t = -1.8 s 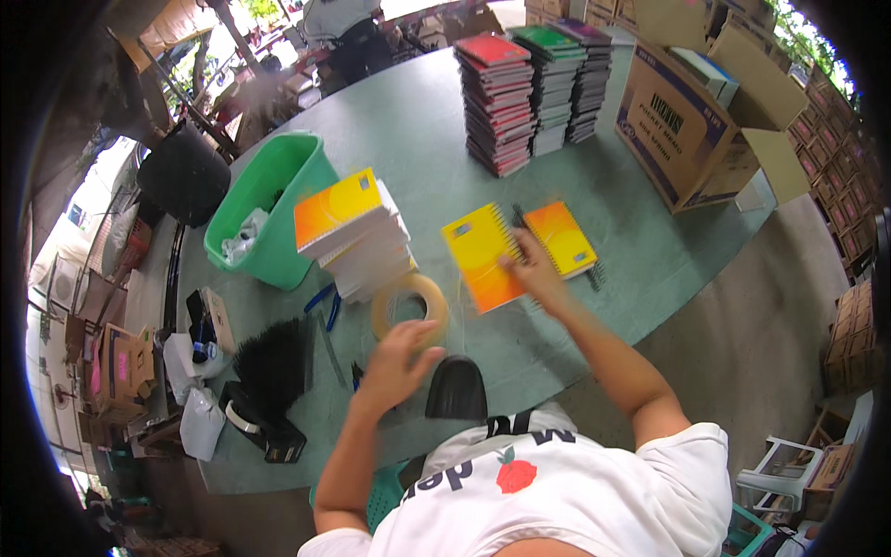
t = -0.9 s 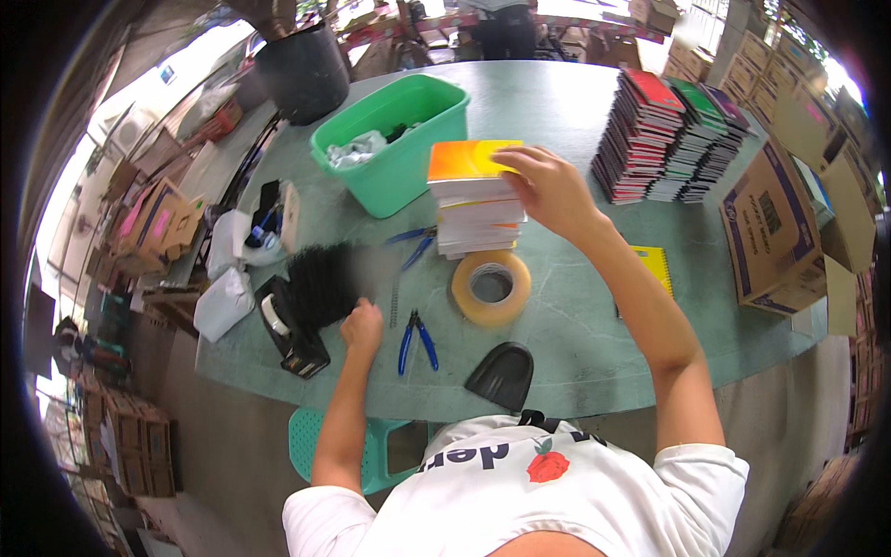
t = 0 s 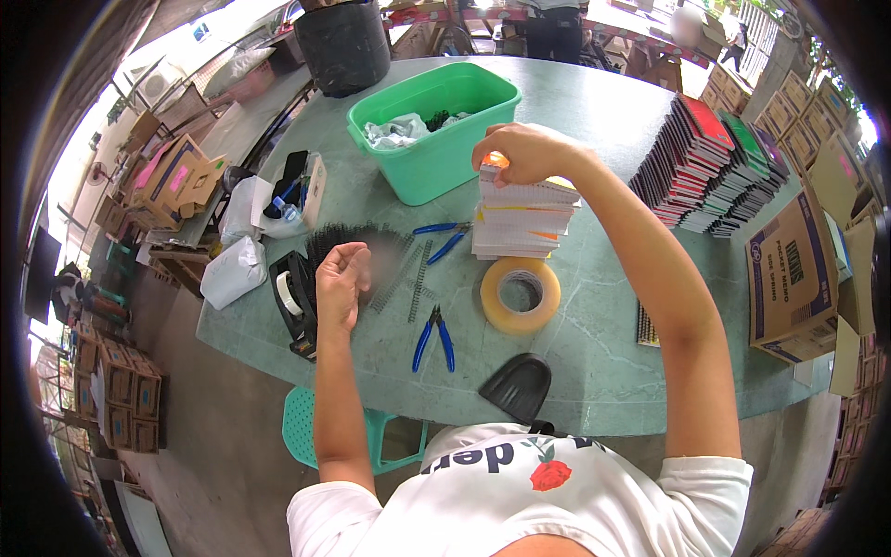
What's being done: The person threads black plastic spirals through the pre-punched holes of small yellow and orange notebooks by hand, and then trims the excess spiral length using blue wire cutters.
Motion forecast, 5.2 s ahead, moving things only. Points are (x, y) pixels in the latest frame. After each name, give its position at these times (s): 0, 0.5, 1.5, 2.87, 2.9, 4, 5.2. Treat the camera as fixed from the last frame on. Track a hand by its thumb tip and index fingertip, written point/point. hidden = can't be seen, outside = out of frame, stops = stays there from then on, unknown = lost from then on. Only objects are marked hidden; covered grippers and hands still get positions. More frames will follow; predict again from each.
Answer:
yellow-orange notebook: (518, 168) (519, 167) (526, 276) (516, 293) (516, 293) (521, 301) (532, 298)
black rounded rubber pad: (517, 387) (517, 387) (517, 387) (517, 387) (517, 387) (517, 387) (496, 285)
black plastic spiral: (365, 285) (449, 279) (452, 245) (468, 295) (468, 295) (474, 288) (521, 290)
left hand: (364, 251)/(364, 247) (447, 220)/(449, 217) (456, 271)/(455, 232) (483, 292)/(477, 293) (483, 292)/(478, 294) (483, 292)/(472, 285) (494, 286)/(494, 266)
right hand: (502, 185)/(476, 166) (502, 182)/(479, 169) (539, 272)/(529, 258) (509, 287)/(496, 276) (509, 287)/(496, 276) (490, 293)/(490, 280) (544, 306)/(538, 292)

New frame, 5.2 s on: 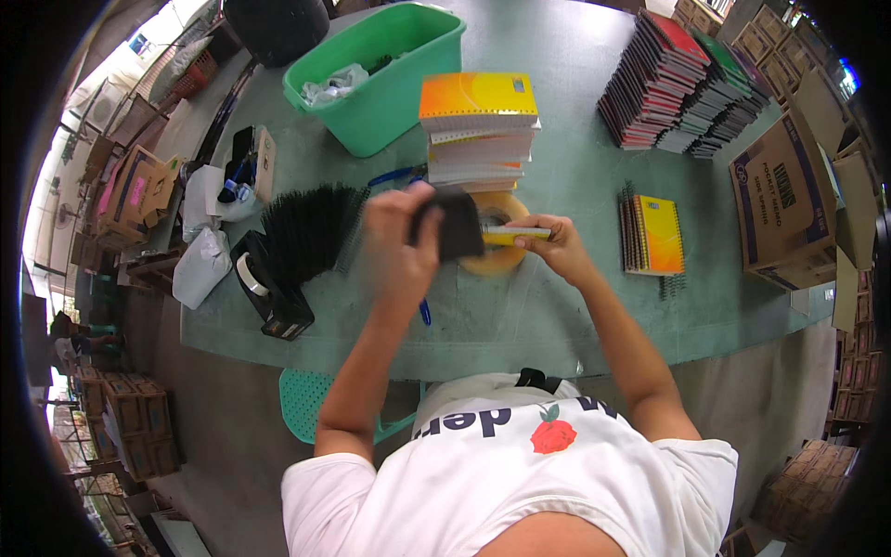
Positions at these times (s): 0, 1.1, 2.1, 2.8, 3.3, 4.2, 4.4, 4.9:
yellow-orange notebook: (501, 235) (494, 233) (486, 229) (531, 231) (690, 227) (651, 229) (650, 234) (643, 240)
yellow-orange notebook: (477, 96) (477, 96) (477, 96) (477, 96) (477, 96) (477, 96) (477, 96) (461, 110)
black rounded rubber pad: (451, 227) (502, 322) stops
black plastic spiral: (487, 228) (476, 225) (464, 215) (525, 217) hidden hidden hidden hidden
black plastic spiral: hidden (359, 232) (359, 232) (359, 232) (359, 232) (354, 232) (343, 245) (369, 226)
left hand: (453, 228)/(448, 207) (519, 278)/(528, 262) (536, 243)/(546, 231) (496, 234)/(494, 217) (497, 264)/(501, 236) (345, 273)/(334, 273) (331, 251)/(326, 250) (367, 223)/(372, 220)
right hand: (515, 242)/(507, 228) (517, 240)/(506, 222) (527, 244)/(522, 244) (546, 231)/(547, 228) (685, 218)/(682, 196) (623, 245)/(650, 211) (630, 225)/(657, 194) (443, 131)/(418, 114)

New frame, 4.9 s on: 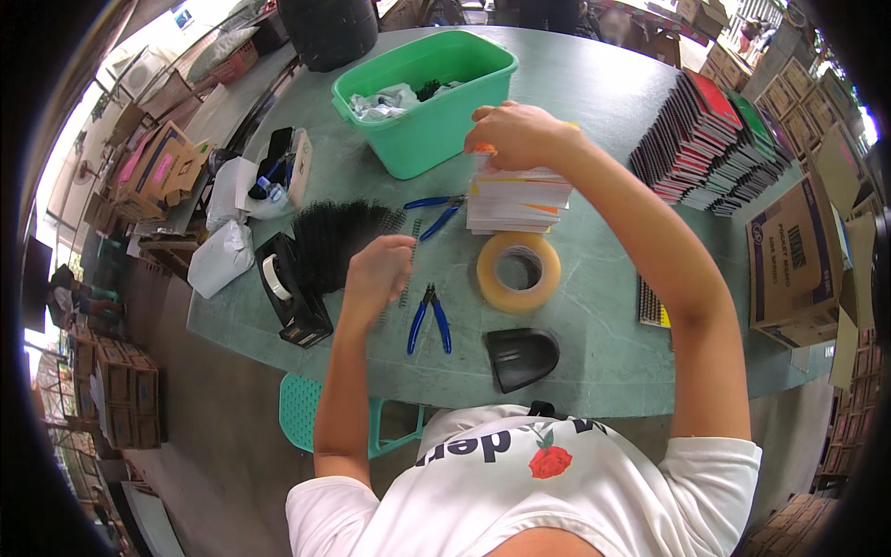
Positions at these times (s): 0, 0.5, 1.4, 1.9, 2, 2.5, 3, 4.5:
yellow-orange notebook: (512, 150) (523, 144) (527, 148) (526, 141) (525, 140) (526, 185) (508, 267) (511, 270)
black plastic spiral: (412, 251) (373, 312) hidden hidden hidden hidden (456, 273) (462, 268)
left hand: (408, 246)/(411, 243) (384, 266)/(390, 251) (474, 178)/(474, 175) (480, 175)/(472, 158) (483, 177)/(476, 154) (451, 219)/(450, 178) (466, 287)/(456, 258) (468, 254)/(462, 250)
right hand: (493, 168)/(471, 147) (501, 160)/(477, 144) (506, 165)/(478, 150) (503, 152)/(481, 133) (502, 150)/(483, 128) (561, 179)/(530, 158) (502, 258)/(494, 248) (501, 270)/(490, 258)

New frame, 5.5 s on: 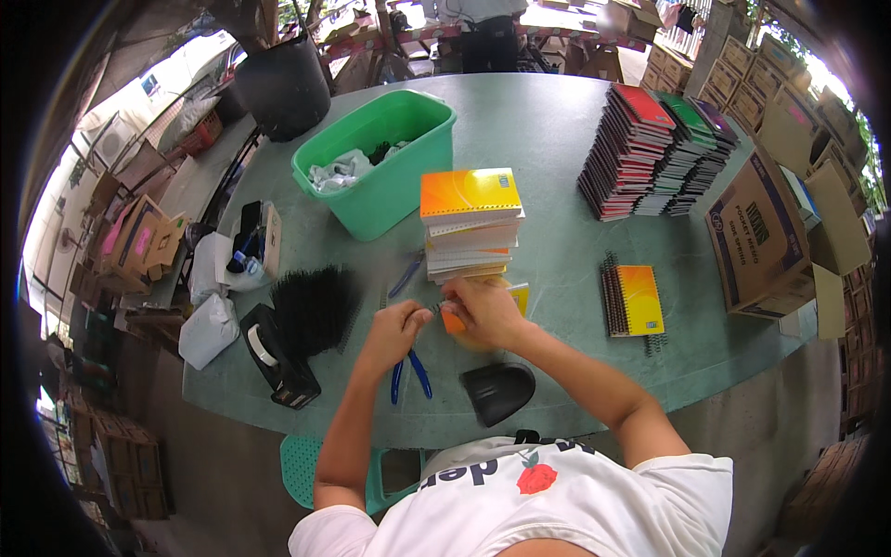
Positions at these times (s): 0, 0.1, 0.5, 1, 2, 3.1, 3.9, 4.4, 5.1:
black rounded rubber pad: (497, 391) (497, 391) (509, 389) (462, 365) (435, 330) (450, 347) (467, 388) stops
black plastic spiral: (429, 309) (432, 301) (422, 297) (431, 298) hidden hidden (436, 319) (457, 309) (455, 305)
left hand: (431, 324)/(424, 311) (433, 314)/(425, 303) (507, 377)/(510, 357) (458, 351)/(466, 330) (437, 307)/(432, 294) (447, 308)/(446, 296) (469, 353)/(460, 338) (443, 319)/(447, 300) (451, 308)/(433, 311)
right hand: (450, 305)/(449, 296) (451, 306)/(450, 294) (460, 301)/(451, 290) (506, 301)/(500, 290) (495, 338)/(495, 325) (494, 313)/(491, 304) (493, 312)/(494, 303) (489, 312)/(485, 300) (479, 310)/(481, 298)

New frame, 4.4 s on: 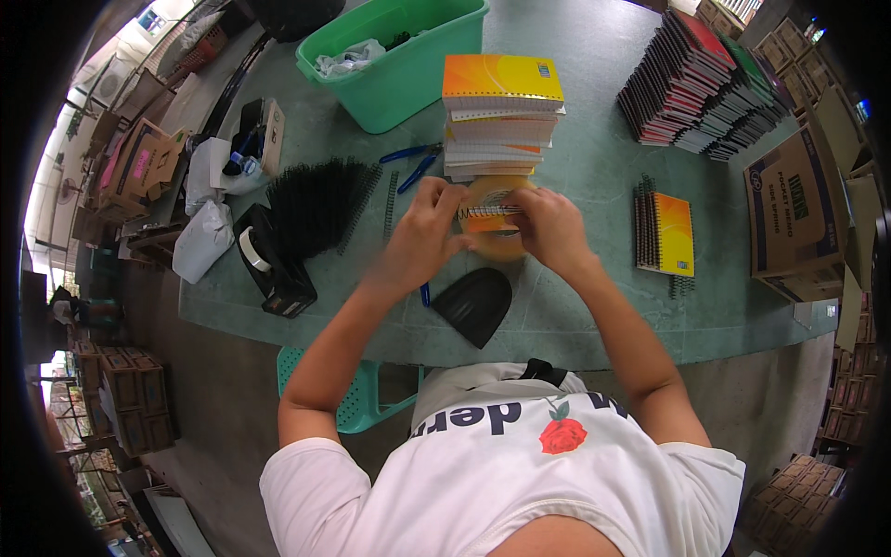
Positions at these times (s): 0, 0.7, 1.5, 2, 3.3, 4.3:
yellow-orange notebook: (494, 219) (499, 218) (492, 223) (491, 220) (519, 221) (549, 222)
black rounded rubber pad: (473, 305) (473, 305) (483, 307) (487, 308) (536, 282) (513, 309)
black plastic spiral: (476, 212) (474, 207) (438, 210) (437, 211) (494, 210) (519, 208)
left hand: (459, 222)/(466, 200) (469, 210)/(447, 212) (487, 293)/(477, 265) (483, 282)/(485, 254) (532, 264)/(539, 241) (542, 217)/(539, 202)
right hand: (511, 219)/(509, 205) (500, 216)/(503, 202) (487, 211)/(493, 201) (497, 209)/(496, 196) (536, 231)/(525, 213) (539, 229)/(540, 218)

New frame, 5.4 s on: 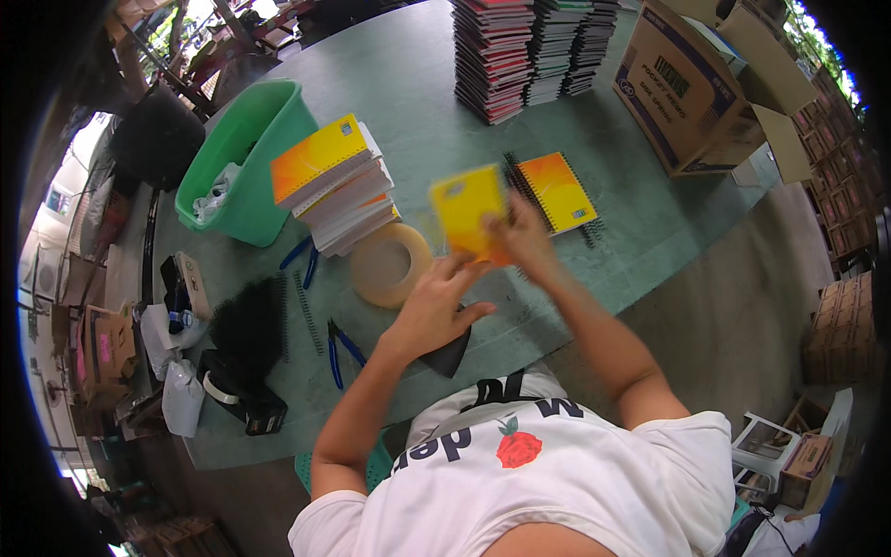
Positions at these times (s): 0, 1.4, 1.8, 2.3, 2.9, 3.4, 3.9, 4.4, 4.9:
yellow-orange notebook: (471, 213) (493, 205) stops
yellow-orange notebook: (319, 157) (328, 171) (330, 162) (333, 162) (331, 162) (340, 201) (384, 264) (383, 271) (388, 272)
black plastic spiral: (306, 313) (293, 357) (288, 359) (299, 317) hidden hidden (338, 299) (336, 288) (343, 284)
left hand: (480, 299)/(476, 264) (266, 368)/(264, 368) (265, 365)/(263, 362) (283, 283)/(287, 275) (306, 221)/(294, 194) (307, 262)/(292, 234) (348, 288)/(345, 287) (335, 282)/(342, 290) (342, 294)/(335, 285)
right hand: (481, 213)/(485, 198) (317, 194)/(290, 195) (315, 186)/(288, 188) (320, 185)/(293, 188) (311, 178)/(289, 174) (352, 188)/(326, 187) (368, 265)/(360, 260) (371, 273)/(362, 268) (363, 274)/(358, 266)

